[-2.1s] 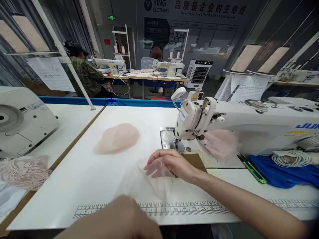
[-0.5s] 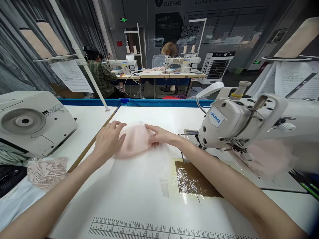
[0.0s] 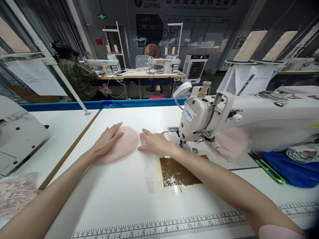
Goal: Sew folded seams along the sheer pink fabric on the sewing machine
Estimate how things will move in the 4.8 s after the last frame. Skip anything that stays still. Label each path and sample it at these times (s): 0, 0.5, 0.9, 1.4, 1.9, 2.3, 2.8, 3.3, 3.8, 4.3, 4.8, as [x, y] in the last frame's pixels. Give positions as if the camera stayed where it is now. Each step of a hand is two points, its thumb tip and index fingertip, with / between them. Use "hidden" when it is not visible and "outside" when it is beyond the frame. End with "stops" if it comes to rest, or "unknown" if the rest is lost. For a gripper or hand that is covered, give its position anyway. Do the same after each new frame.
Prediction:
sheer pink fabric piece: [231, 142] [231, 142] [229, 140] [248, 144] [248, 229] [209, 208] [202, 203] [193, 194] [195, 193] [198, 192] [192, 195]
left hand: [124, 133]/[123, 124] [140, 164]/[150, 154] [232, 189]/[235, 174] [237, 159]/[235, 147] [228, 200]/[213, 201] [188, 175]/[190, 190] [198, 166]/[189, 174] [184, 167]/[186, 170] [188, 167]/[188, 170] [188, 169]/[190, 164] [185, 172]/[185, 175]
right hand: [140, 149]/[140, 139] [222, 163]/[211, 160] [244, 144]/[238, 145] [255, 163]/[255, 168] [217, 178]/[232, 187] [206, 173]/[213, 179] [196, 170]/[198, 173] [193, 166]/[192, 167] [194, 169]/[189, 168] [201, 168]/[197, 170] [194, 168]/[194, 172]

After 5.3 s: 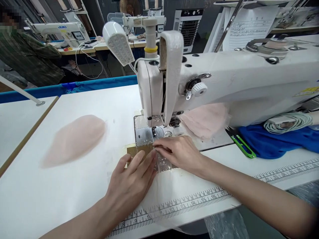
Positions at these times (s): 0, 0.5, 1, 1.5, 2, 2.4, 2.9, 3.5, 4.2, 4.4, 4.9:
sheer pink fabric piece: [162, 176] [163, 169] [163, 167] [163, 165] [163, 164] [162, 161] [159, 152] [160, 141] [160, 147] stops
left hand: [153, 167]/[159, 159] [154, 162]/[159, 154] [156, 155]/[160, 144] [156, 152]/[160, 140] [157, 152]/[160, 140] [155, 151]/[160, 138] [152, 166]/[151, 168] [151, 143]/[151, 151] [156, 161]/[162, 153] [155, 163]/[162, 153] [154, 151]/[161, 144]
right hand: [160, 147]/[155, 147] [171, 147]/[157, 140] [169, 151]/[159, 141] [170, 148]/[163, 141] [170, 148]/[163, 142] [171, 144]/[162, 138] [174, 166]/[177, 171] [172, 136]/[166, 137] [171, 154]/[168, 159] [170, 154]/[166, 157] [169, 143]/[167, 148]

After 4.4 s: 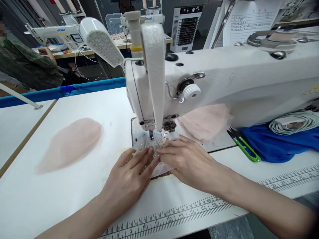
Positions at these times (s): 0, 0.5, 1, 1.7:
left hand: [151, 169]/[158, 158] [149, 156]/[157, 148] [145, 151]/[151, 147] [149, 146]/[149, 157]
right hand: [167, 158]/[163, 162] [166, 147]/[164, 152] [164, 147]/[160, 151] [156, 143]/[159, 145]

